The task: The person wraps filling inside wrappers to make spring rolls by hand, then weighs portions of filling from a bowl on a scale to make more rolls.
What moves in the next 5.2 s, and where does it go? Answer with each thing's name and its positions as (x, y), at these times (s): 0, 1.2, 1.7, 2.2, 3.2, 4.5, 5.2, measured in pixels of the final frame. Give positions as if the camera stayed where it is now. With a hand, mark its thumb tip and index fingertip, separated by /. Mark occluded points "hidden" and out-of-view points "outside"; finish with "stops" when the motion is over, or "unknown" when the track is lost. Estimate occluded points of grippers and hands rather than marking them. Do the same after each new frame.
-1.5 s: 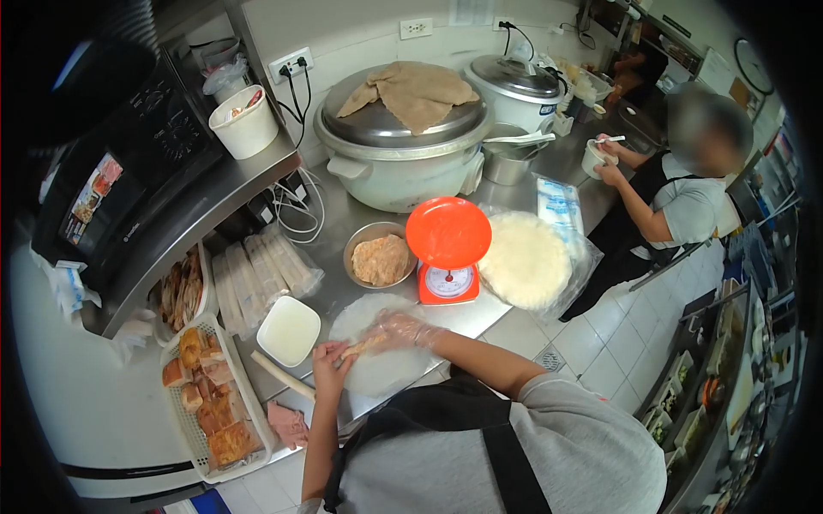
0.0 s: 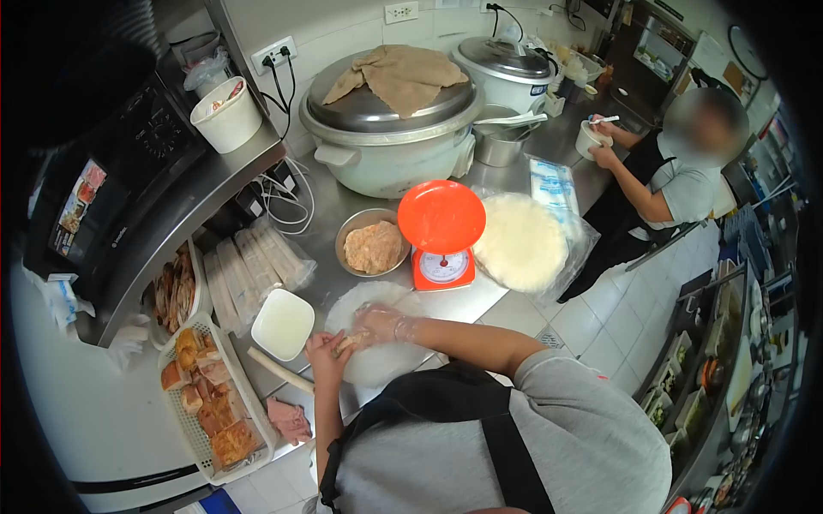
strip of minced meat filling: (359, 337) (360, 337) (360, 336) (363, 336) (367, 332) (368, 328) (374, 326)
left hand: (352, 349)/(342, 335) (344, 355)/(338, 345) (348, 355)/(340, 343) (351, 355)/(342, 342) (350, 354)/(342, 341) (367, 342)/(361, 327) (386, 323)/(383, 313)
right hand: (363, 352)/(360, 338) (354, 358)/(355, 345) (354, 348)/(358, 338) (371, 343)/(360, 331) (388, 332)/(371, 313) (377, 329)/(372, 318) (398, 321)/(388, 304)

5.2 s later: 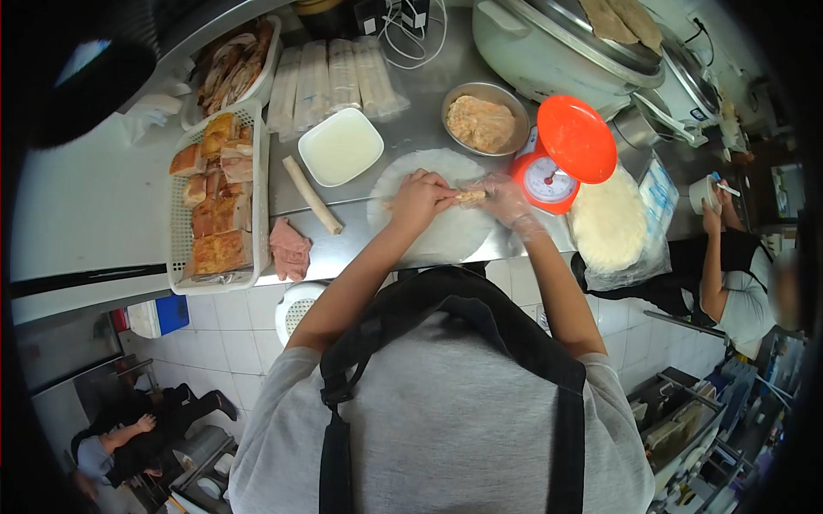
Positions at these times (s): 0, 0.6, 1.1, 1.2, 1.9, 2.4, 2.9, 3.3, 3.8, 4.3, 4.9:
left hand: (453, 204)/(456, 192) (466, 205)/(462, 195) (472, 204)/(470, 189) (469, 205)/(467, 192) (448, 208)/(448, 191) (425, 210)/(428, 193) (409, 212)/(409, 195) (391, 214)/(391, 199) (380, 214)/(381, 198) stops
right hand: (466, 209)/(465, 186) (473, 204)/(471, 191) (482, 205)/(482, 192) (480, 209)/(482, 192) (472, 212)/(468, 195) (434, 211)/(439, 196) (416, 209)/(423, 199) (400, 214)/(408, 201) (389, 214)/(396, 199) (393, 212)/(396, 199) (383, 212)/(389, 195)

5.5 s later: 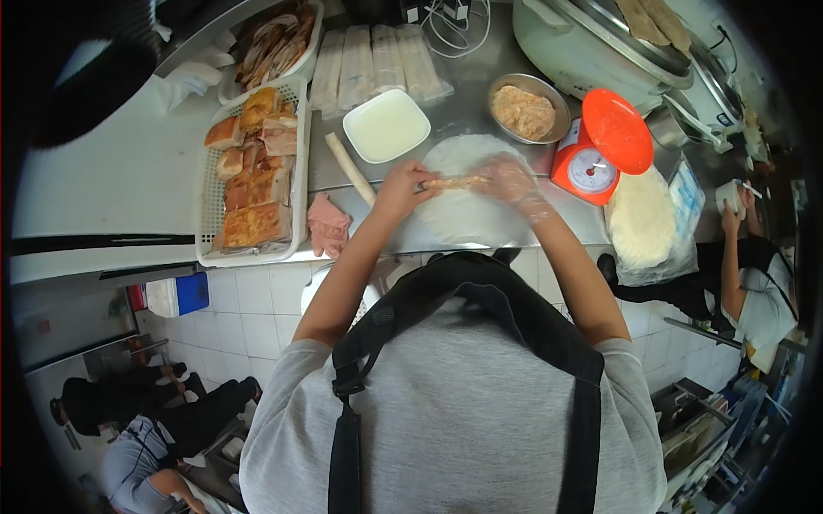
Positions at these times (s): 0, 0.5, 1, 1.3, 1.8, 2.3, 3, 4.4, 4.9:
round white spring roll wrapper: (472, 189) (472, 189) (472, 189) (473, 190) (482, 169) (472, 158) (465, 174) stops
left hand: (436, 194)/(437, 170) (438, 196)/(439, 167) (444, 214)/(454, 191) (455, 250)/(466, 232) (459, 165)/(457, 164) (451, 166)/(451, 115) (433, 174)/(455, 119) (440, 178)/(469, 136) (447, 170)/(466, 136)
right hand: (478, 190)/(473, 176) (510, 191)/(509, 174) (529, 189)/(526, 176) (529, 190)/(527, 173) (506, 204)/(515, 184) (522, 145)/(530, 137) (457, 185)/(450, 175) (477, 200)/(468, 180) (452, 202)/(443, 182)

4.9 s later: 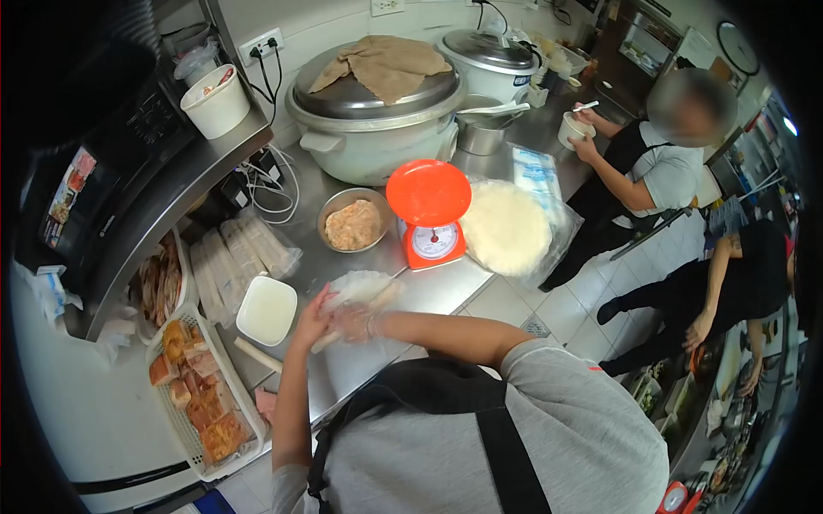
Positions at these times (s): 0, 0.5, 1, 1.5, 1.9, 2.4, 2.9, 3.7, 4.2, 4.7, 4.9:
left hand: (331, 318)/(328, 283) (335, 324)/(332, 284) (330, 313)/(333, 289) (329, 319)/(327, 287) (336, 329)/(333, 318) (344, 345)/(332, 335) (331, 342)/(327, 333) (341, 332)/(331, 304) (345, 324)/(329, 294) (345, 320)/(331, 286) (348, 318)/(329, 287)
right hand: (347, 341)/(333, 330) (403, 304)/(391, 296) (335, 341)/(327, 326) (373, 320)/(361, 310) (362, 328)/(358, 314) (367, 326)/(363, 317) (398, 313)/(400, 300) (375, 315)/(366, 306) (400, 302)/(392, 284) (362, 308)/(358, 304) (361, 306)/(357, 303)

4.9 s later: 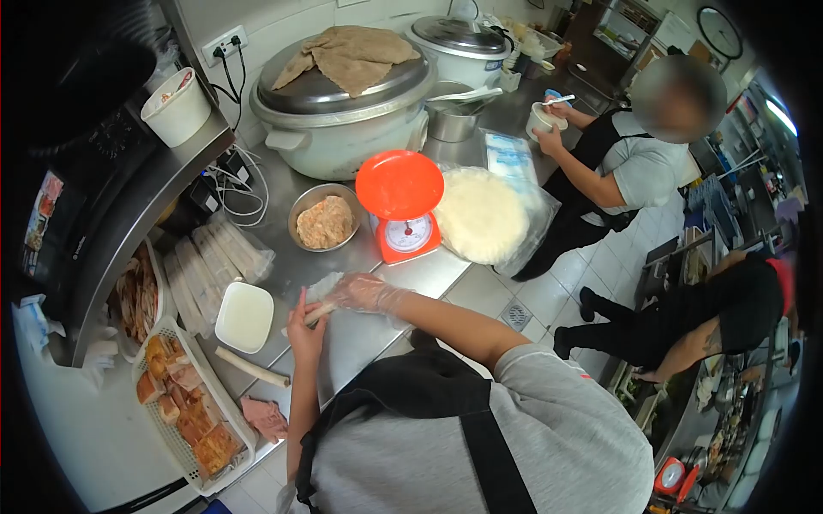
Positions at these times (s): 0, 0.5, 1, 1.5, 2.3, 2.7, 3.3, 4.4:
round white spring roll wrapper: (333, 301) (328, 309) (328, 317) (336, 315) (330, 318) (315, 322) stops
left hand: (325, 319)/(304, 289) (318, 325)/(306, 297) (324, 332)/(316, 316) (323, 333)/(317, 315) (332, 333)/(328, 308) (325, 340)/(324, 327) (255, 358)/(236, 354) (312, 346)/(311, 335)
right hand: (338, 305)/(334, 302) (331, 324)/(324, 312) (343, 325)/(333, 312) (375, 316)/(369, 301) (348, 322)/(335, 273) (277, 344)/(252, 306) (276, 347)/(251, 311) (339, 322)/(300, 313)

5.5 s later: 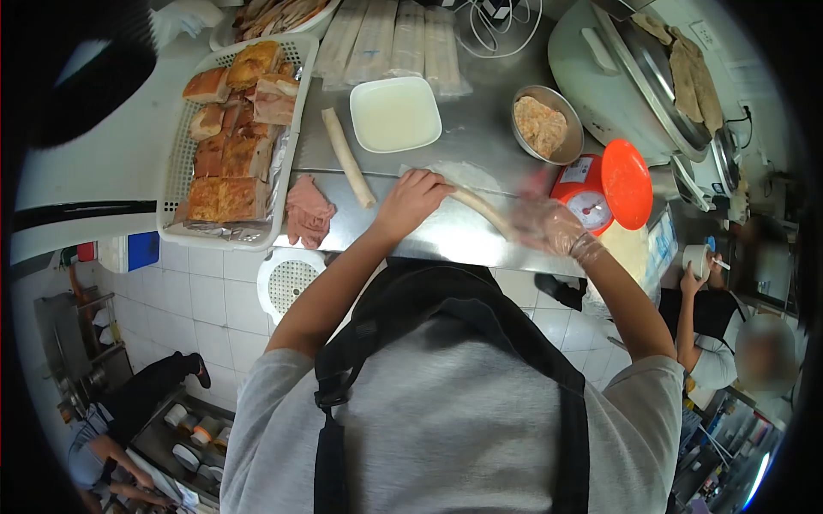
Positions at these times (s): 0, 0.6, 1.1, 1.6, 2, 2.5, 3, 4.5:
round white spring roll wrapper: (464, 194) (462, 197) (477, 202) (473, 200) (467, 199) (481, 202) (474, 195) (483, 190)
left hand: (438, 201)/(452, 187) (440, 201)/(453, 189) (449, 206)/(458, 192) (450, 207)/(455, 191) (455, 196)/(456, 183) (458, 192)/(455, 182) (454, 183)/(448, 179) (460, 185)/(479, 156)
right hand: (512, 241)/(505, 194) (467, 227)/(448, 183) (490, 243)/(490, 190) (494, 240)/(499, 197) (463, 205)/(466, 182) (496, 226)/(499, 212) (488, 213)/(486, 189) (494, 211)/(491, 185)

